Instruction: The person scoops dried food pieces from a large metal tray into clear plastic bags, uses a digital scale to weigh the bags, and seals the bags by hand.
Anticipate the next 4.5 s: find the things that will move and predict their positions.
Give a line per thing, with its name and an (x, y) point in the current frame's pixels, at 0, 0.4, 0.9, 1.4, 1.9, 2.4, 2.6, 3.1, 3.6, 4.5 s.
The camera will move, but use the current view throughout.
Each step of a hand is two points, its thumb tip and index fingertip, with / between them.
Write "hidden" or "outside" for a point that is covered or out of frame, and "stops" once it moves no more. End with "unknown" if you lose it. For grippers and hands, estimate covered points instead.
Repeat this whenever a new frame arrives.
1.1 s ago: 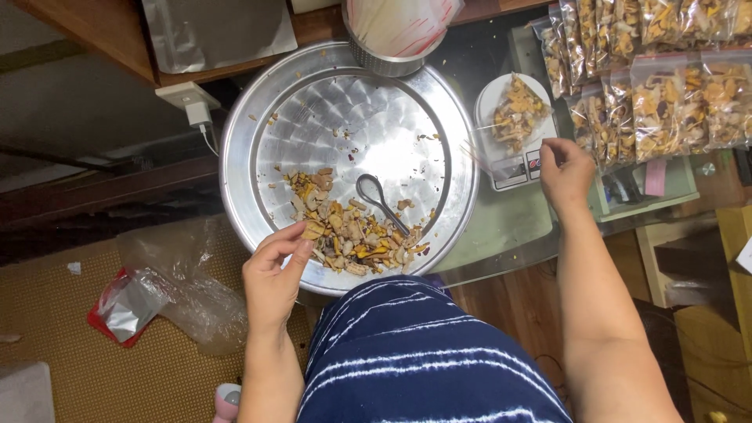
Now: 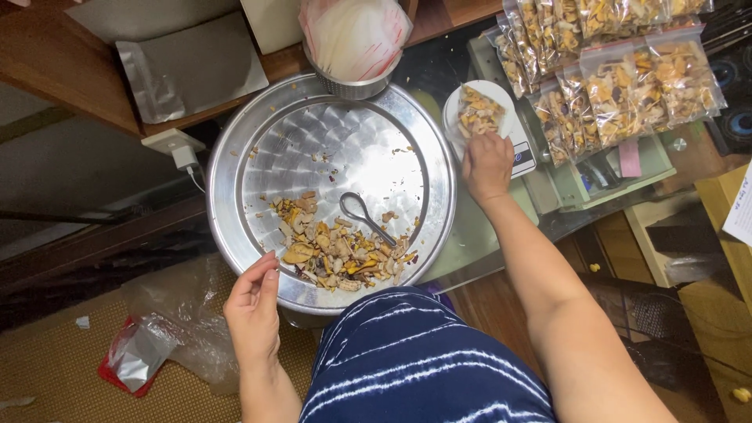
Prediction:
clear zip bag of dried food: (479, 115) (352, 262) (342, 289) (327, 252) (347, 260) (360, 261) (365, 257) (440, 237) (630, 99) (618, 98)
left hand: (275, 275)/(277, 265) (333, 297)/(305, 242) (329, 318)/(330, 280) (339, 283)/(340, 264) (349, 269)/(343, 246) (347, 264)/(351, 244) (360, 266)/(366, 253) (432, 229)/(433, 221) (466, 204)/(468, 200) (467, 207)/(470, 203)
right hand: (469, 153)/(472, 145) (384, 242)/(374, 243) (382, 261)/(378, 257) (369, 283)/(364, 232) (369, 286)/(368, 252) (394, 276)/(397, 250) (398, 270)/(400, 246) (461, 242)/(457, 217) (662, 114)/(663, 87) (619, 81)/(626, 64)

